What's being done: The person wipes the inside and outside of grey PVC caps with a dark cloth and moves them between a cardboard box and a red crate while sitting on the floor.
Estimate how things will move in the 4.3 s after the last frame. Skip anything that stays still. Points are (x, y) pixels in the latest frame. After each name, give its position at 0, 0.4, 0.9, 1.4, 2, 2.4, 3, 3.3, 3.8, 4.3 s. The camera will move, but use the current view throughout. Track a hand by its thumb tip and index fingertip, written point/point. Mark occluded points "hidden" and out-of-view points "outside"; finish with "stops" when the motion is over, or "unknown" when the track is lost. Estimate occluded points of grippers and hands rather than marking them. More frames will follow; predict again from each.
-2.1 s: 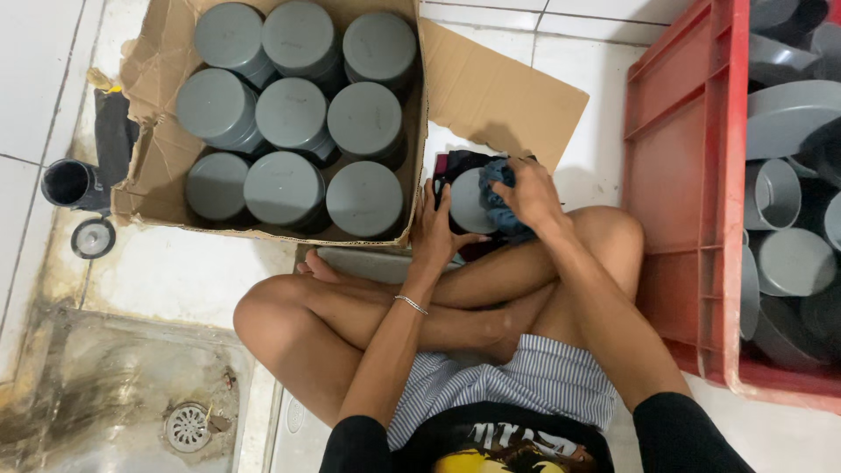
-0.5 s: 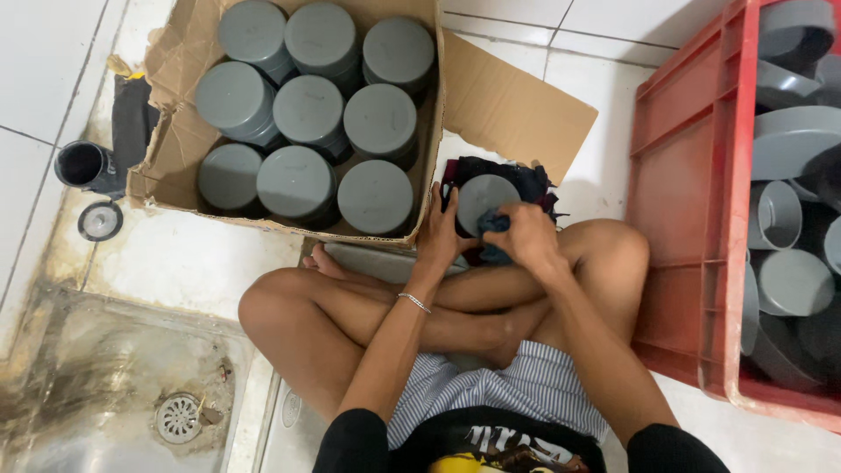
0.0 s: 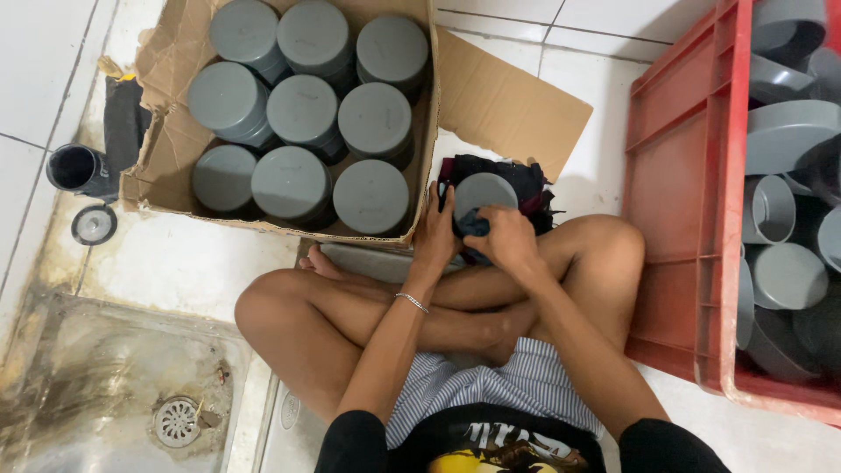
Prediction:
dark blue cloth: (474, 229) (473, 201) (501, 189) (504, 196) (506, 198) (494, 226) (482, 222) (501, 188) (504, 216) (479, 224)
left hand: (462, 236)/(450, 186) (481, 239)/(452, 185) (489, 243)/(453, 184) (488, 240)/(452, 184) (487, 243)/(452, 185) (479, 242)/(454, 189) (470, 229)/(453, 189) (484, 238)/(459, 185) (481, 242)/(457, 188) (463, 230)/(454, 189)
right hand: (465, 237)/(478, 221) (469, 203)/(479, 186) (493, 192)/(505, 176) (498, 196)/(510, 179) (498, 202)/(508, 185) (483, 235)/(492, 218) (479, 232)/(485, 218) (494, 198)/(502, 179) (499, 220)/(504, 208) (474, 233)/(481, 216)

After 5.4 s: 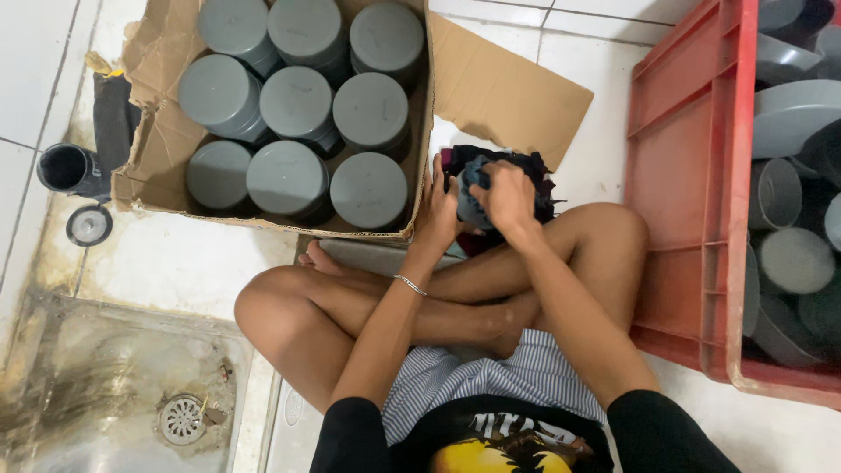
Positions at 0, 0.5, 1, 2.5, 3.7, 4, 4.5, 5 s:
dark blue cloth: (474, 188) (501, 184) (504, 205) (470, 199) (487, 190) (485, 215) (471, 199) (488, 182)
left hand: (478, 233)/(454, 182) (479, 236)/(455, 181) (481, 236)/(456, 181) (475, 234)/(453, 181) (480, 236)/(454, 181) (473, 229)/(452, 183) (464, 220)/(452, 182) (478, 238)/(454, 182)
right hand: (473, 190)/(480, 174) (494, 186)/(504, 175) (501, 208)/(509, 192) (466, 203)/(469, 191) (478, 195)/(484, 184) (478, 224)/(483, 210) (465, 211)/(469, 199) (482, 183)/(491, 173)

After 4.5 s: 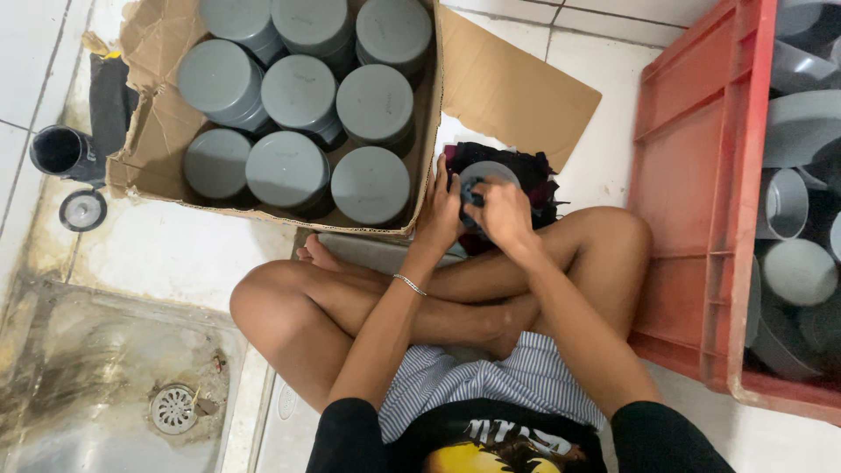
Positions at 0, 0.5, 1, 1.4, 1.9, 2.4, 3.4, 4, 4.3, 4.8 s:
dark blue cloth: (473, 196) (492, 179) (506, 200) (472, 195) (521, 193) (518, 189) (510, 186) (496, 197) (536, 188) (533, 184)
left hand: (465, 217)/(454, 177) (479, 236)/(456, 178) (479, 237)/(456, 179) (475, 233)/(455, 177) (489, 212)/(457, 175) (482, 209)/(455, 186) (492, 202)/(483, 167) (487, 213)/(481, 175) stops
right hand: (467, 207)/(471, 196) (486, 179)/(495, 169) (498, 202)/(507, 190) (469, 200)/(475, 188) (517, 180)/(531, 173) (500, 193)/(521, 182) (498, 180)/(510, 171) (482, 205)/(493, 189) (537, 166)/(542, 182) (518, 169)/(533, 167)

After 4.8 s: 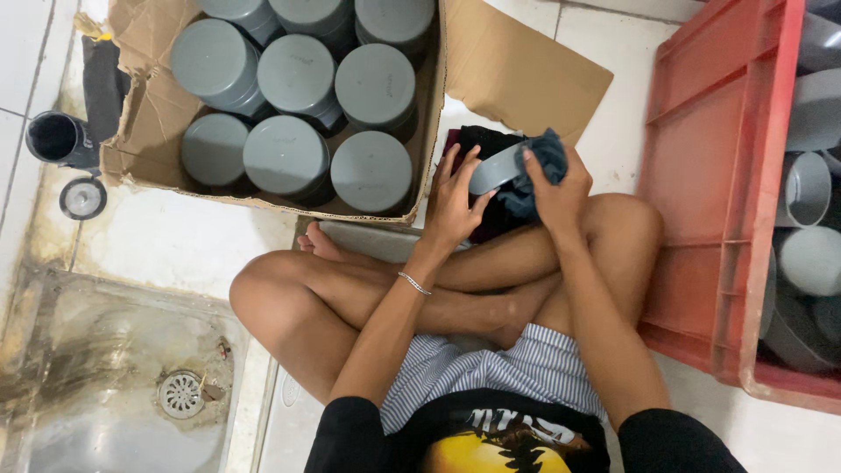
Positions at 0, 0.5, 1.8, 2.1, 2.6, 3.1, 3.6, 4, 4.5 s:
dark blue cloth: (540, 169) (536, 168) (514, 180) (548, 170) (546, 169) (527, 173) (528, 178) (515, 183) (515, 181)
right hand: (525, 153)/(540, 151) (523, 155)/(538, 153) (494, 184)/(508, 170) (537, 154)/(550, 156) (539, 154)/(550, 152) (512, 167)/(528, 157) (516, 168)/(532, 162) (496, 182)/(511, 173) (495, 180)/(511, 172)

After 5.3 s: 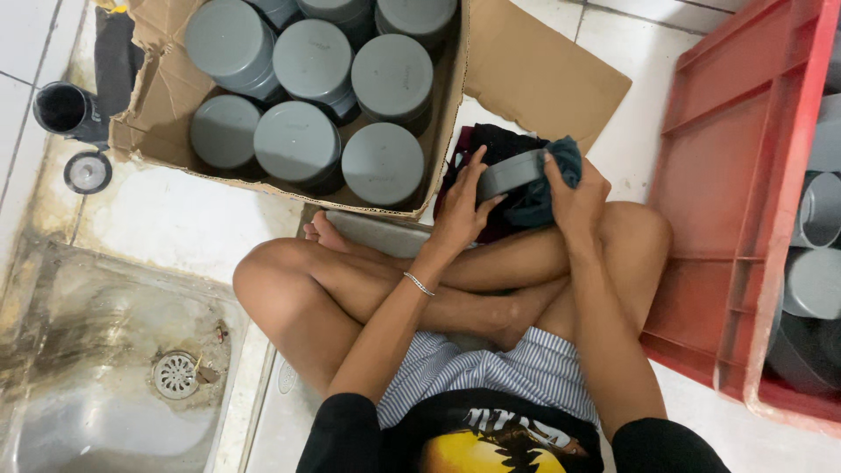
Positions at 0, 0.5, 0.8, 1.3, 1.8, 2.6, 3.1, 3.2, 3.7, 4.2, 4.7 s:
dark blue cloth: (552, 175) (551, 173) (538, 175) (538, 175) (546, 172) (526, 184) (554, 172) (560, 171) (542, 175) (530, 178) (531, 177)
left hand: (500, 196)/(486, 144) (510, 189)/(490, 148) (505, 193)/(499, 160) (505, 193)/(492, 155) (505, 194)/(488, 145) (499, 196)/(477, 144) (493, 203)/(471, 164) (514, 203)/(481, 163) (502, 193)/(489, 154) (500, 197)/(488, 162) (503, 198)/(489, 167)
right hand: (544, 153)/(556, 164) (536, 162)/(553, 164) (519, 170)/(538, 162) (519, 169)/(538, 166) (530, 163)/(543, 160) (505, 181)/(522, 174) (548, 151)/(551, 163) (555, 154)/(561, 160) (523, 171)/(540, 163) (513, 173)/(533, 168) (513, 171)/(530, 169)

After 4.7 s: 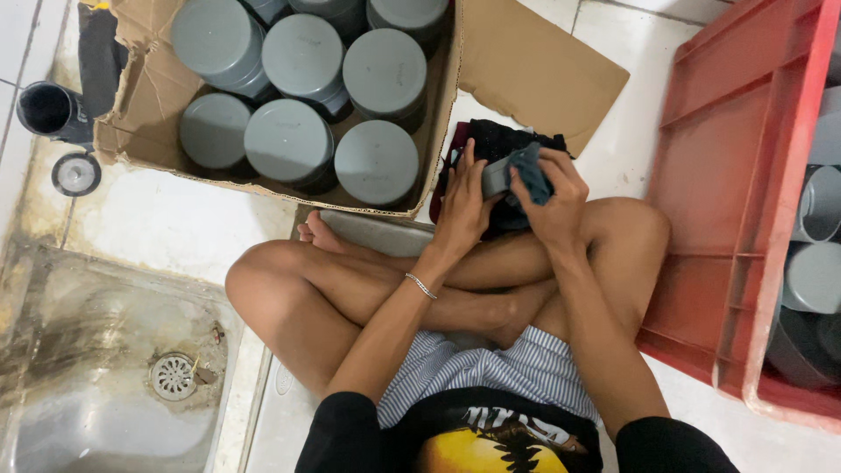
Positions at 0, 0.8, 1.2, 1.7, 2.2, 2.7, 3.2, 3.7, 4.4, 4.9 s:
grey PVC cap: (510, 173) (507, 171) (505, 172) (507, 175) (506, 174) (503, 183) (469, 170) (339, 139) (183, 100) (192, 115)
dark blue cloth: (528, 175) (517, 181) (536, 171) (550, 170) (556, 159) (467, 155) stops
left hand: (500, 196)/(485, 164) (493, 197)/(485, 168) (496, 194)/(484, 168) (499, 195)/(484, 168) (492, 197)/(472, 162) (489, 204)/(467, 167) (447, 167)/(447, 165) (289, 136)/(298, 140) (212, 119)/(149, 85) (228, 162)/(176, 109)
right hand: (510, 169)/(527, 167) (496, 179)/(514, 173) (521, 161)/(533, 161) (547, 148)/(547, 164) (545, 143)/(571, 138) (569, 138)/(548, 112) (478, 231)/(475, 101) (368, 218)/(337, 68) (220, 149)/(164, 38) (208, 163)/(162, 67)

